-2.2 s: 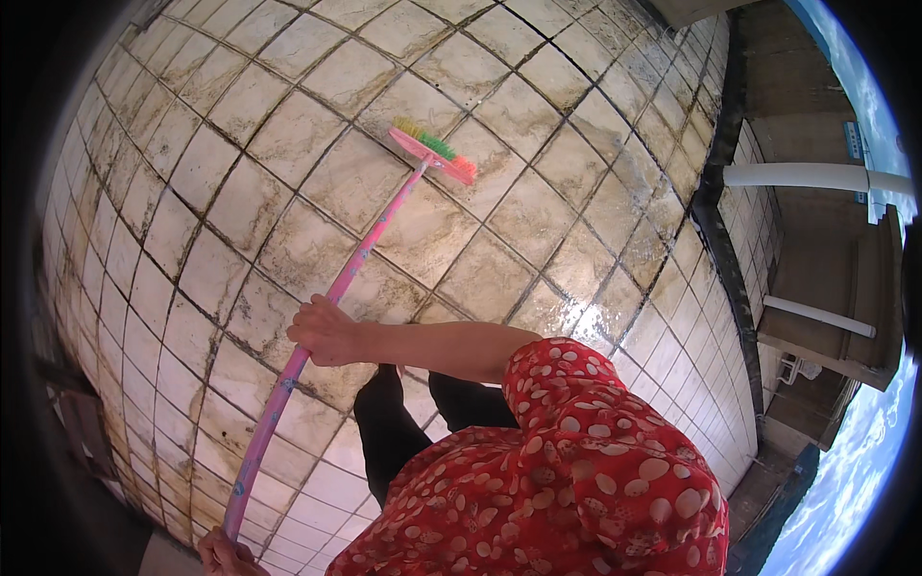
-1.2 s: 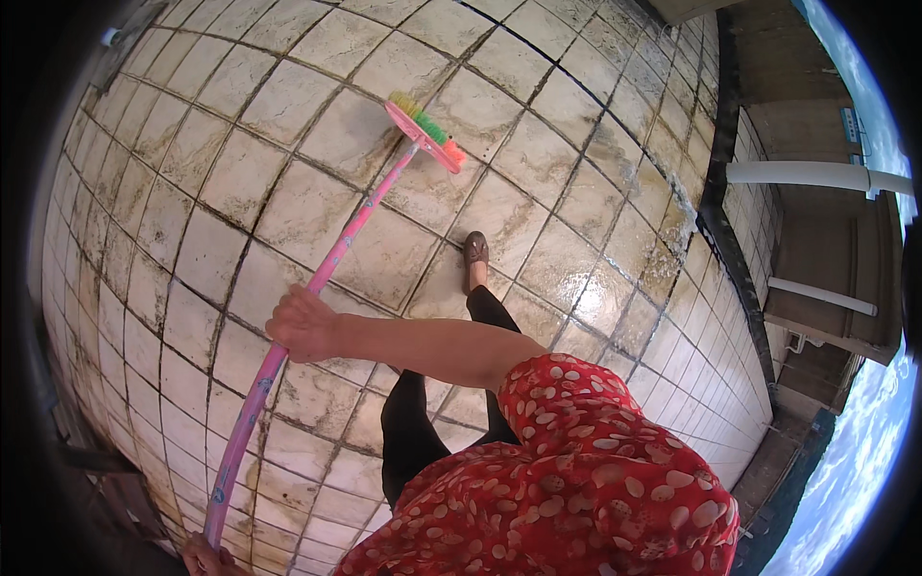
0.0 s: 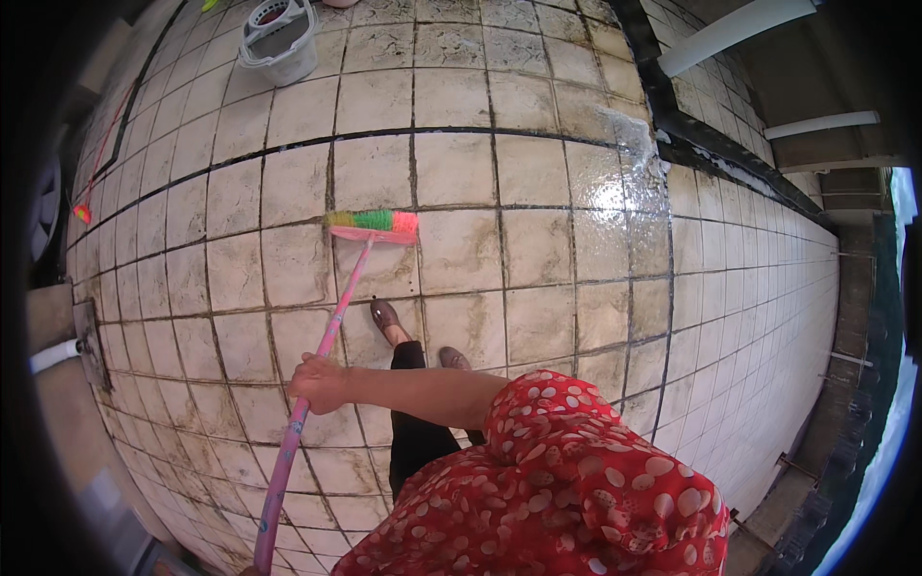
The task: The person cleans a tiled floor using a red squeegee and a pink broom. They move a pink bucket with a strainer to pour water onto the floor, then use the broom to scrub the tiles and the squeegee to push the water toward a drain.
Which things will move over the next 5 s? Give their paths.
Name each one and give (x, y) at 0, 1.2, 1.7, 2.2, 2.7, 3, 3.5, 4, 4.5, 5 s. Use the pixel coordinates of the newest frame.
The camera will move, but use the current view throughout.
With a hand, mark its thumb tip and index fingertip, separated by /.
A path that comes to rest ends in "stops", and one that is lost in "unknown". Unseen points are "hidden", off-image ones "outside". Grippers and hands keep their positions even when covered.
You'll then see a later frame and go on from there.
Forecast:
pink broom with multicolored bristles: (329, 340) (435, 99) (495, 22) (515, 12) (485, 1) (543, 35) (700, 95) (682, 128) (741, 68) (708, 165)
left hand: (264, 572)/(258, 567) (240, 149)/(241, 159) (315, 3)/(310, 9) outside outside outside (655, 5)/(651, 5) (700, 62)/(691, 59) outside (726, 108)/(720, 106)
right hand: (313, 404)/(313, 400) (400, 152)/(400, 148) (447, 56)/(447, 51) (475, 47)/(475, 43) (437, 4)/(443, 1) (504, 38)/(507, 37) (657, 98)/(660, 99) (643, 158)/(643, 161) (705, 59)/(707, 65) (674, 192)/(676, 198)

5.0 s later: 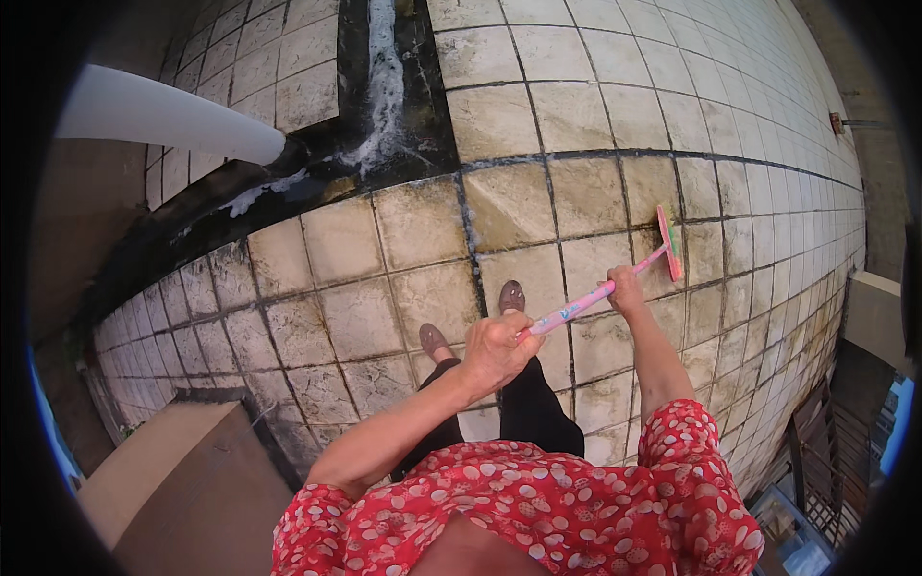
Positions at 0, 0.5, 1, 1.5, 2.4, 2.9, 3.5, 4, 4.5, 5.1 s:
pink broom with multicolored bristles: (602, 292) (501, 170) (663, 222) (478, 168) (284, 308) (244, 398) (241, 312) (172, 311) (156, 346) (129, 357)
left hand: (539, 334)/(527, 333) (196, 476)/(168, 454) (628, 258)/(618, 247) outside/(231, 573) (248, 490)/(239, 493) (225, 538)/(220, 533) unknown
right hand: (601, 284)/(610, 283) (422, 211)/(434, 210) (645, 222)/(647, 221) (400, 236)/(407, 229) (352, 272)/(364, 269) (294, 309)/(297, 300) (247, 318)/(247, 309) (198, 344)/(194, 336) (180, 374)/(179, 365) (184, 384)/(180, 379)

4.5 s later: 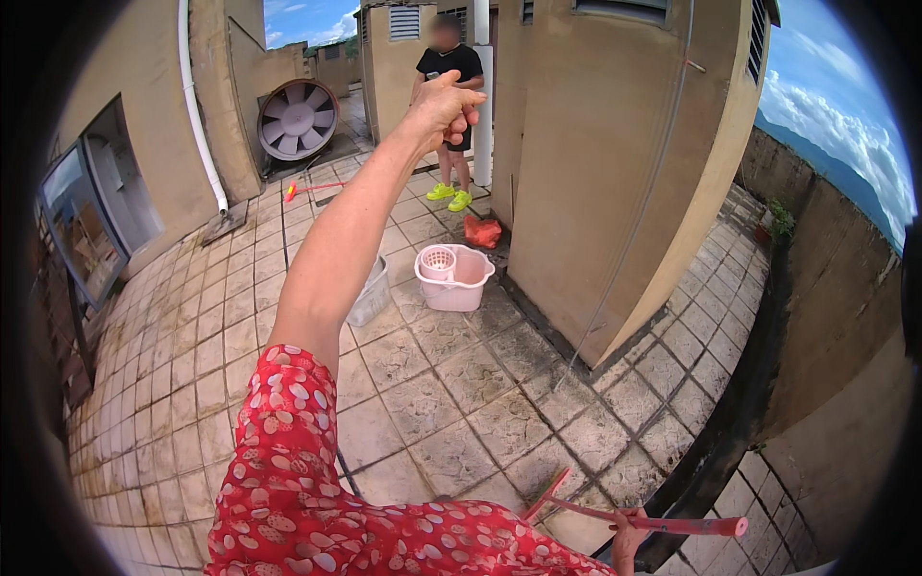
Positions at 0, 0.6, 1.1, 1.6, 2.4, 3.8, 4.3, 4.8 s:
pink broom with multicolored bristles: (648, 523) (686, 490) (654, 492) (631, 485) (625, 478) (601, 403) (604, 413) (571, 366)
crumpled white tissue: hidden hidden hidden (380, 350) (409, 400) hidden (378, 441) (359, 439)
left hand: (479, 96)/(458, 78) (523, 501)/(576, 495) (398, 512)/(443, 531) (383, 355)/(392, 357) (422, 396)/(430, 393) (572, 310)/(569, 305) (399, 445)/(390, 450) (378, 443)/(374, 446)
right hand: (620, 509)/(623, 513) (621, 489)/(626, 490) (616, 492)/(622, 495) (604, 481)/(612, 484) (598, 471)/(603, 475) (583, 409)/(591, 408) (579, 424)/(585, 425) (547, 376)/(557, 378)

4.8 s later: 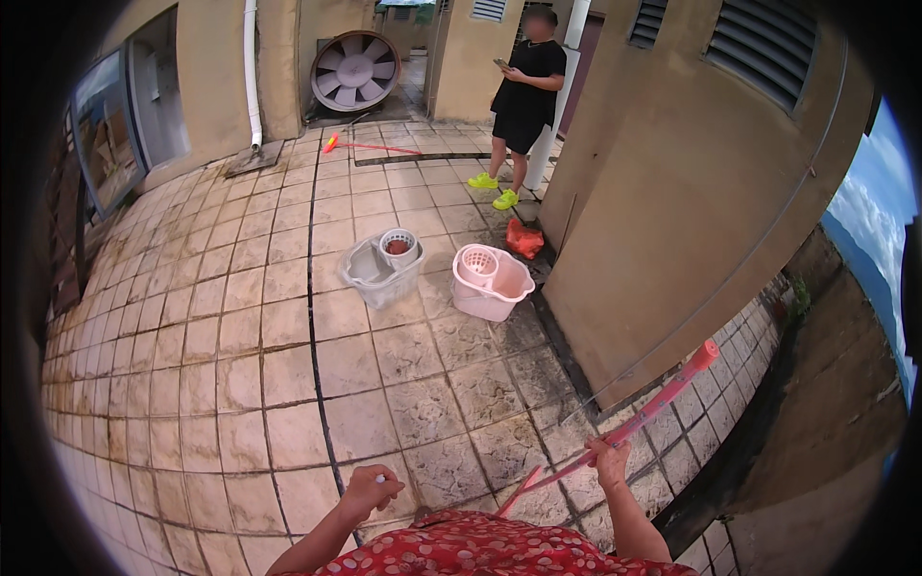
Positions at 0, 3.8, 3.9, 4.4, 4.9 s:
pink broom with multicolored bristles: (617, 435) (382, 135) (391, 136) (447, 145) (470, 156)
crumpled white tissue: (380, 478) (268, 121) (278, 125) (352, 117) (452, 146)
left hand: (402, 485)/(397, 488) (279, 116)/(280, 115) (287, 122)/(288, 122) (354, 114)/(357, 114) (454, 130)/(457, 133)
right hand: (591, 440)/(599, 443) (371, 140)/(373, 140) (379, 140)/(382, 140) (439, 146)/(441, 147) (465, 158)/(468, 157)

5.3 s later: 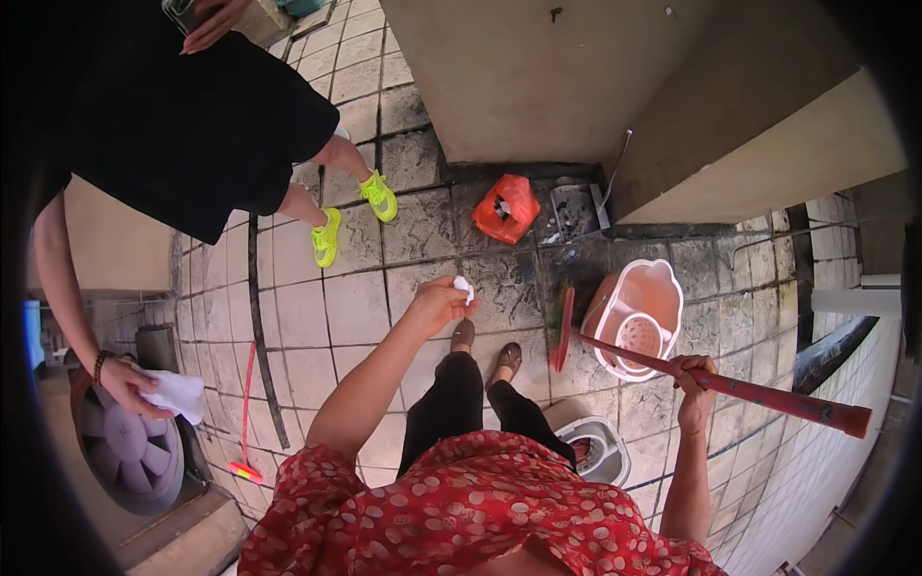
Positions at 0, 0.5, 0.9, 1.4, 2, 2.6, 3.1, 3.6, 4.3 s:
pink broom with multicolored bristles: (697, 377) (681, 370) (683, 378) (613, 482) outside outside outside outside outside
crumpled white tissue: (464, 288) (487, 218) (498, 206) (498, 206) hidden hidden hidden hidden hidden
left hand: (465, 293)/(469, 284) (487, 222)/(484, 220) (475, 282)/(476, 281) (500, 263)/(503, 260) outside outside outside outside outside
right hand: (677, 371)/(686, 369) (712, 375)/(718, 386) (670, 363)/(673, 373) (602, 461)/(596, 475) (415, 558)/(414, 561) outside outside outside outside

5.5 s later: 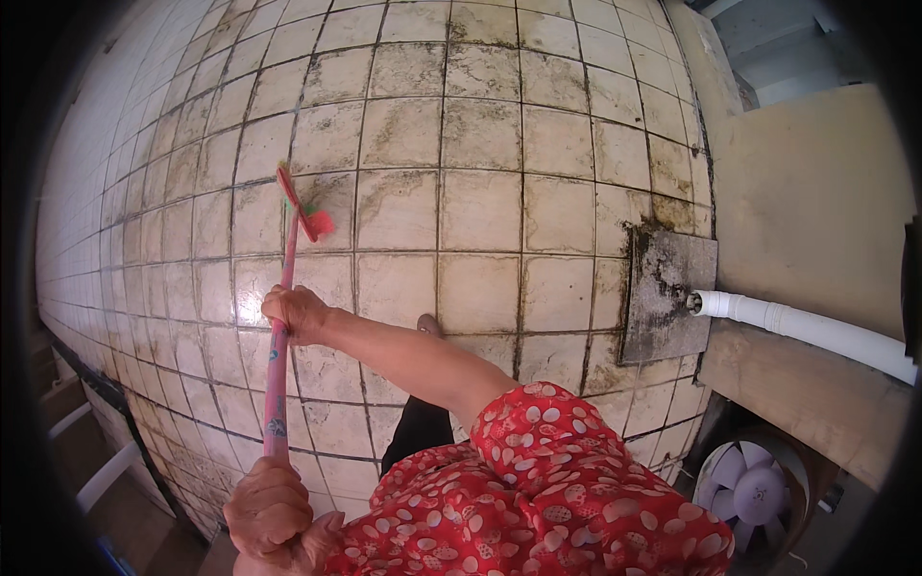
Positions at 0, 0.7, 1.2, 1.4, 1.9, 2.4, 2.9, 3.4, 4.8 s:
pink broom with multicolored bristles: (281, 324) (503, 167) (558, 24) (594, 71) outside outside outside outside outside
left hand: (275, 546)/(260, 557) (450, 135)/(420, 182) outside (595, 49)/(581, 61) outside outside unknown
right hand: (276, 338)/(279, 328) (474, 216)/(483, 208) (524, 88)/(538, 82) (579, 107)/(587, 105) (339, 33)/(347, 26) (487, 10)/(494, 6) outside outside outside

